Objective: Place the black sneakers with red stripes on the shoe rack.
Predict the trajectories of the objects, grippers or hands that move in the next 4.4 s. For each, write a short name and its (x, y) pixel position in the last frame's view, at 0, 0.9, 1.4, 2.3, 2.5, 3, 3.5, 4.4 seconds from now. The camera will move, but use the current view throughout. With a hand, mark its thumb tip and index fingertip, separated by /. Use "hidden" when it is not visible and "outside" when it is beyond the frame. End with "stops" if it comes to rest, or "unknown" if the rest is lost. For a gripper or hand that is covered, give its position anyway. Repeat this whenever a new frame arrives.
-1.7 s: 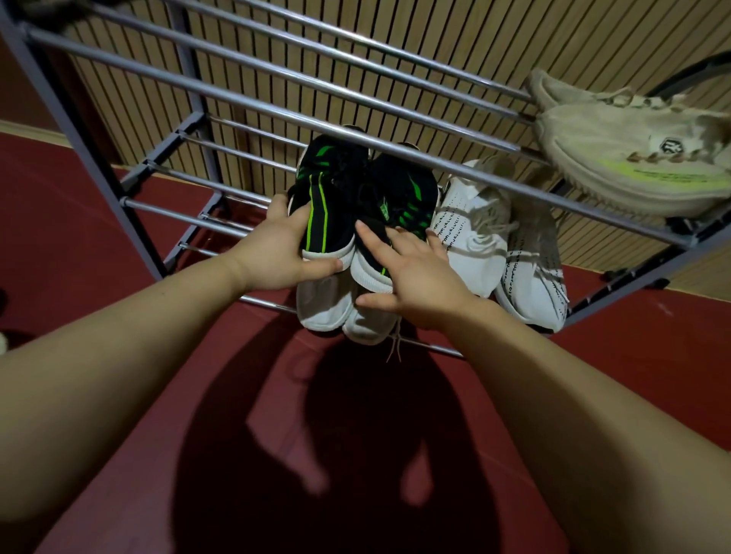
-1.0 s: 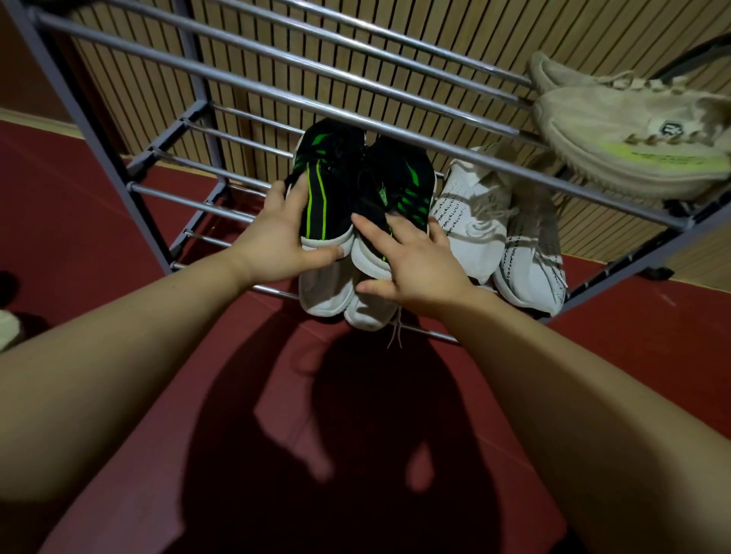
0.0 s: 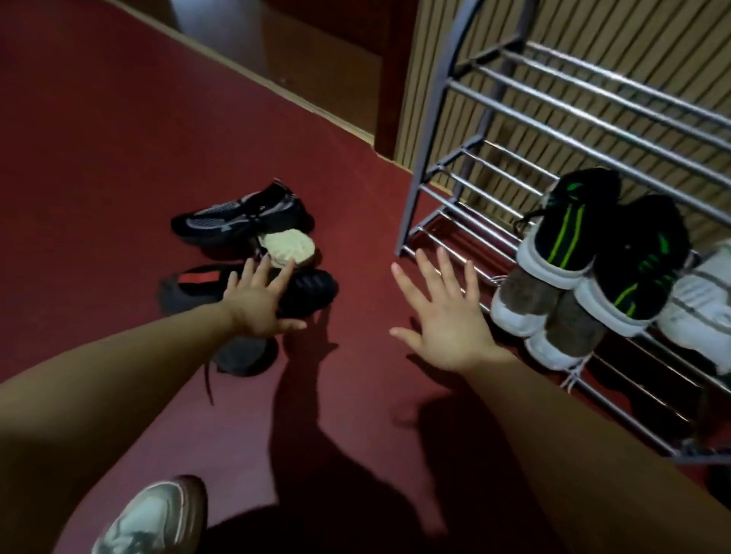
black sneaker with red stripe: (246, 291) (256, 287) (355, 285) (197, 300) (148, 284) (128, 281) (145, 283) (125, 304)
black sneaker with orange marks: (234, 343) (234, 343) (234, 343) (234, 343) (254, 351) (270, 329) (283, 304) (286, 316)
left hand: (306, 323)/(292, 255) (239, 314)/(261, 260) (326, 336)/(331, 262) (184, 342)/(221, 270) (152, 326)/(157, 258) (134, 319)/(141, 257) (151, 319)/(144, 259) (115, 344)/(151, 275)
right hand: (387, 323)/(398, 256) (287, 316)/(301, 268) (369, 305)/(411, 296) (295, 307)/(328, 303) (213, 376)/(236, 316) (237, 328)/(269, 295) (270, 330)/(294, 297) (278, 345)/(300, 305)

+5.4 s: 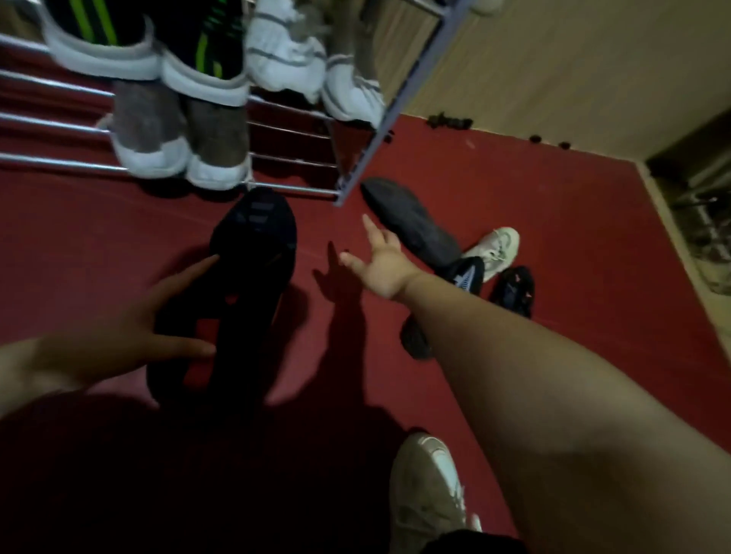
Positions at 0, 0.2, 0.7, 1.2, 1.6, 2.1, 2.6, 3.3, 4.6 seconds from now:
black sneaker with red stripe: (226, 303) (326, 283) (419, 240) (416, 224) (402, 224) (383, 231) (393, 231) (437, 237) (446, 275)
black sneaker with red stripe: (411, 223) (411, 223) (411, 223) (417, 215) (441, 214) (426, 236) (426, 236) hidden (405, 244)
left hand: (219, 355)/(223, 255) (313, 338)/(323, 240) (433, 286)/(406, 217) (427, 259)/(405, 198) (416, 260)/(394, 200) (380, 263)/(376, 199) (390, 269)/(386, 202) (430, 274)/(419, 210) (408, 270)/(388, 226)
right hand: (343, 252)/(367, 213) (416, 245)/(431, 205) (424, 247)/(437, 210) (415, 252)/(419, 206) (443, 214)/(430, 225) (428, 270)/(442, 260) (407, 279)/(427, 253) (450, 258)/(449, 245) (462, 288)/(467, 268)

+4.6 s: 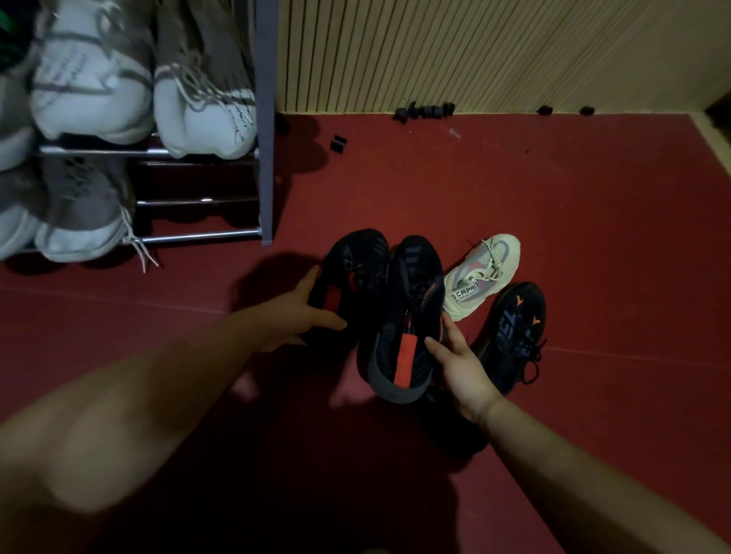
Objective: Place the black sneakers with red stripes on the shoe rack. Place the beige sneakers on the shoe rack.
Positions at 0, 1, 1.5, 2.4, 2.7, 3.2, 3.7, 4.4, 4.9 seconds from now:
black sneaker with red stripe: (405, 320) (240, 328) (241, 308) outside outside outside outside outside outside
black sneaker with red stripe: (346, 286) (102, 332) (123, 292) outside outside outside outside outside outside
left hand: (343, 325)/(324, 265) (95, 402)/(58, 304) (134, 354)/(93, 264) outside outside outside outside outside outside
right hand: (424, 338)/(435, 306) (266, 344)/(268, 295) (267, 325)/(276, 276) outside outside outside outside outside outside

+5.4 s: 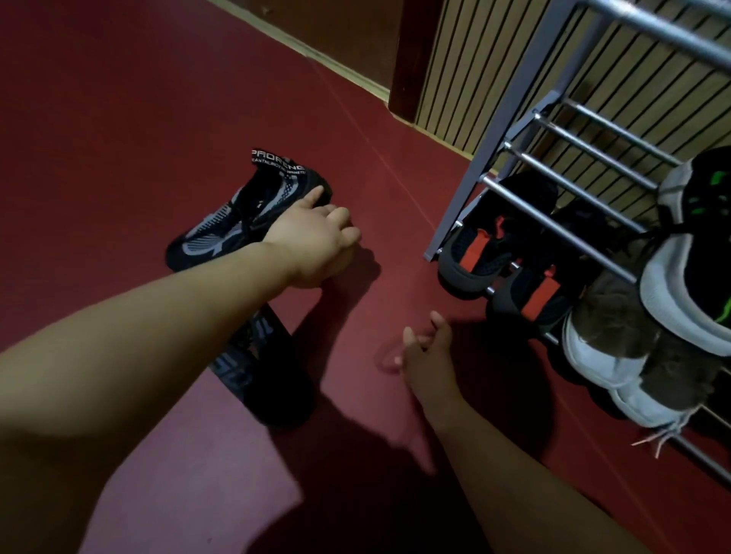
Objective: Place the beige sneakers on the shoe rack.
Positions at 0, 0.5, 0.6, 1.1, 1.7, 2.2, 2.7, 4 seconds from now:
beige sneaker: (314, 249) (396, 232) (413, 240) (508, 269) (475, 280) (493, 346) (620, 489) outside
left hand: (351, 244)/(354, 226) (400, 243)/(414, 140) (417, 235)/(433, 134) (511, 279)/(515, 161) (501, 320)/(461, 247) (503, 341)/(450, 224) outside/(610, 376) outside
right hand: (407, 335)/(428, 314) (433, 299)/(454, 263) (462, 285)/(472, 249) (502, 398)/(594, 250) (453, 369)/(567, 265) (488, 389)/(564, 293) (595, 524)/(674, 441) outside

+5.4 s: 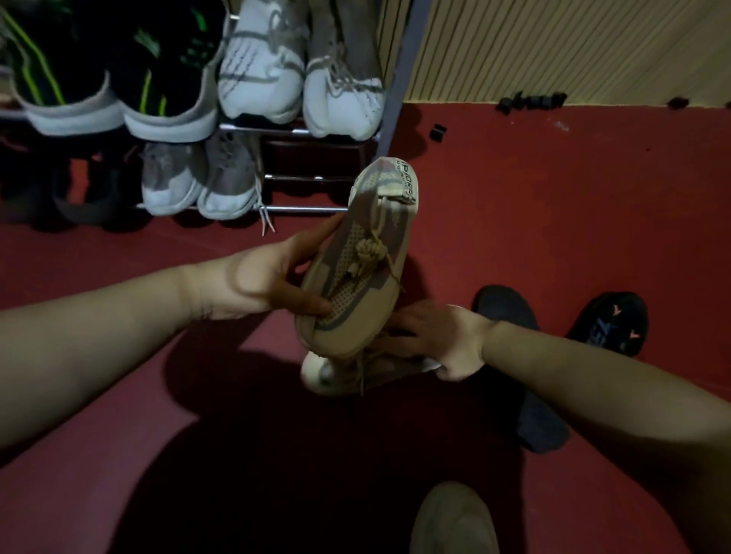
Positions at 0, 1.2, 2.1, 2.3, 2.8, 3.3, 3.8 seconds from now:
beige sneaker: (360, 258) (398, 322) (399, 364) (388, 345) (355, 298) (340, 270) (200, 177)
beige sneaker: (365, 368) (306, 380) (329, 374) (312, 356) (272, 312) (225, 287) hidden
left hand: (336, 323)/(360, 224) (378, 367)/(390, 282) (302, 414)/(316, 355) (283, 395)/(305, 334) (273, 360)/(273, 298) (198, 339)/(256, 262) unknown
right hand: (436, 374)/(378, 335) (396, 350)/(433, 309) (393, 419)/(430, 347) (383, 398)/(418, 321) (329, 350)/(360, 309) (334, 311)/(344, 271) (182, 234)/(180, 155)

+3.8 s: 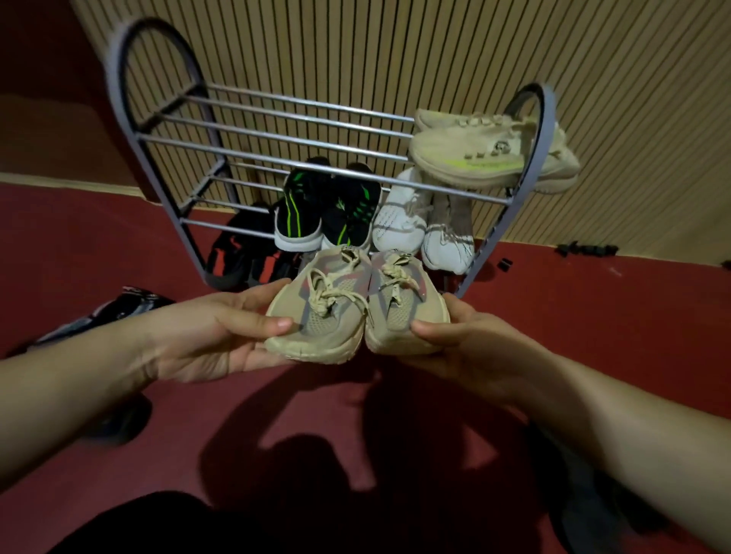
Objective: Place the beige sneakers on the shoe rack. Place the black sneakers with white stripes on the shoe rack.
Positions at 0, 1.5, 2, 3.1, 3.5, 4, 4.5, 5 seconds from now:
beige sneaker: (403, 303) (360, 159) (373, 147) stops
beige sneaker: (322, 305) (282, 148) (311, 139) stops
black sneaker with white stripes: (97, 319) (97, 319) (97, 319) (97, 319) (97, 319) (97, 319) (97, 319) (127, 326)
left hand: (283, 334)/(328, 287) (271, 189)/(241, 135) (304, 181)/(284, 132) (292, 198)/(260, 154) (268, 309)/(239, 262) (141, 360)/(89, 332) (159, 334)/(123, 279) (185, 357)/(201, 313)
right hand: (404, 329)/(396, 292) (335, 206)/(393, 163) (358, 192)/(408, 160) (352, 221)/(404, 180) (316, 324)/(331, 271) (191, 376)/(193, 326) (202, 349)/(204, 309) (232, 333)/(243, 306)

